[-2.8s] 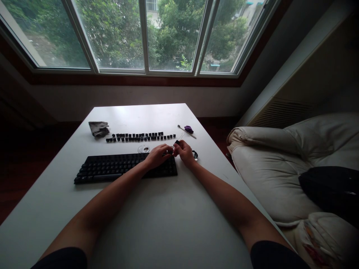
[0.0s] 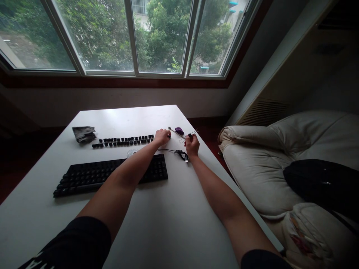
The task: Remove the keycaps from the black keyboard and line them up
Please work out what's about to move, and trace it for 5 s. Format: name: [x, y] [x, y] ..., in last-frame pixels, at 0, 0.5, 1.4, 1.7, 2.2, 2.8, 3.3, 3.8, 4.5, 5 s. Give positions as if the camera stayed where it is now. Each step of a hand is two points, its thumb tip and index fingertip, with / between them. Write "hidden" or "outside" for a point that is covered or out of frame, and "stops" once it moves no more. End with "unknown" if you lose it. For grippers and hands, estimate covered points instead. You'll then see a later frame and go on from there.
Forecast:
wire keycap puller: [190, 136] [190, 136] [186, 135] [174, 137] [167, 141] [142, 143] [121, 150] [101, 153] [98, 157] [101, 153]
left hand: [168, 138]/[171, 136] [169, 139]/[170, 136] [99, 149]/[102, 146] [86, 162]/[89, 159] [101, 156]/[105, 155] [107, 158]/[110, 155] [103, 161]/[108, 157] stops
right hand: [188, 135]/[188, 138] [188, 135]/[188, 138] [184, 135]/[185, 137] [170, 139]/[171, 140] [166, 142]/[168, 142] [140, 147]/[143, 146] [120, 156]/[120, 155] [102, 157]/[103, 156] stops

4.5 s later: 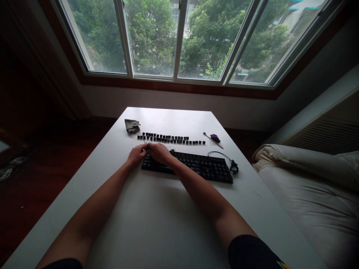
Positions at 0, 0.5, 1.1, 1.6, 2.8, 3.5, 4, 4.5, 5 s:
wire keycap puller: [146, 147] [150, 145] [148, 145] [152, 141] [142, 142] [148, 141] [153, 140] [151, 141] [149, 143]
left hand: [146, 151]/[149, 149] [146, 150]/[150, 147] [146, 151]/[149, 149] [148, 148]/[150, 147] [144, 151]/[146, 151] [145, 150]/[149, 149] [148, 145]/[149, 148] [144, 140]/[145, 144] [147, 139]/[148, 141]
right hand: [148, 150]/[148, 149] [150, 149]/[149, 147] [150, 150]/[149, 150] [151, 145]/[150, 144] [139, 146]/[141, 146] [146, 142]/[148, 145] [155, 137]/[155, 140] [155, 145]/[153, 139] [150, 146]/[149, 146]

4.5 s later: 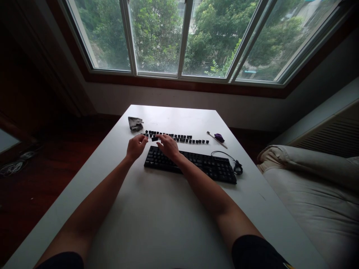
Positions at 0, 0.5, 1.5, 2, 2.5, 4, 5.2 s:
wire keycap puller: [154, 139] [152, 141] [152, 144] [151, 145] [151, 145] [152, 144] [150, 147]
left hand: [147, 138]/[148, 142] [151, 137]/[151, 139] [149, 150]/[151, 147] stops
right hand: [158, 143]/[156, 137] [153, 144]/[152, 144] [150, 145]/[152, 146] [151, 145]/[151, 146] [150, 146]/[151, 148] [149, 149]/[151, 148] [148, 151]/[150, 149]

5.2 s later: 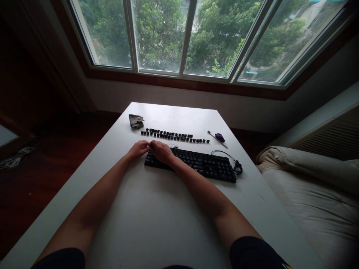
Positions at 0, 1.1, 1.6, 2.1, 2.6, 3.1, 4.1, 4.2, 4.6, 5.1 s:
wire keycap puller: [151, 145] [152, 142] [150, 146] [153, 144] [157, 143] [158, 141] [160, 139] stops
black keycap: hidden hidden hidden hidden [150, 148] [150, 143] [147, 141] [144, 141] [140, 140] [141, 138]
left hand: [151, 148]/[151, 148] [150, 148]/[151, 148] [149, 149]/[151, 148] [151, 149]/[152, 148] [150, 149]/[152, 148] [148, 140]/[153, 141] [147, 143]/[148, 138] [146, 143]/[145, 139] [139, 142]/[142, 139] [139, 140]/[142, 137]
right hand: [149, 149]/[151, 147] [148, 147]/[151, 147] [148, 152]/[150, 149] [149, 148]/[152, 148] [153, 144]/[155, 144] [155, 143]/[155, 140] [157, 141]/[157, 139] stops

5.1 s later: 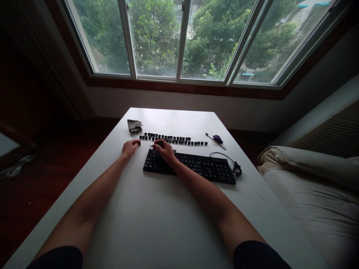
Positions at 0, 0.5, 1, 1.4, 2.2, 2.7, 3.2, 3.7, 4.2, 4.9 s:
left hand: [138, 144]/[140, 141] [138, 143]/[140, 140] [138, 142]/[141, 140] [138, 142]/[141, 140] [138, 142]/[140, 140] [138, 142]/[139, 138] [148, 144]/[151, 144] [152, 150]/[154, 150] [150, 149]/[152, 149] [150, 148]/[152, 148]

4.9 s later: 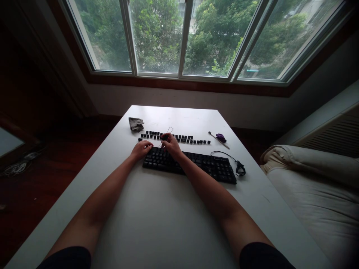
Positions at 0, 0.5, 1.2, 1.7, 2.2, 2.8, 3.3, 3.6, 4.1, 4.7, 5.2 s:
wire keycap puller: [165, 137] [163, 141] [162, 139] [156, 140] [156, 143] [160, 141] [161, 141] [159, 143] [157, 144] [155, 147] [156, 147]
left hand: [152, 146]/[153, 146] [152, 146]/[154, 147] [154, 144]/[155, 144] [149, 143]/[148, 145] [151, 144]/[150, 145] [148, 142]/[149, 144] [149, 143]/[151, 144] [150, 146]/[152, 147] [151, 148]/[153, 148] [150, 150]/[152, 150] [154, 155]/[153, 153]
right hand: [162, 142]/[162, 137] [160, 143]/[161, 140] [165, 136]/[167, 133] [160, 145]/[159, 140] [159, 145]/[158, 144] [160, 143]/[160, 144] [161, 143]/[160, 142] [158, 147]/[158, 143] [156, 147]/[156, 145] [155, 151]/[155, 148] [155, 150]/[156, 148]

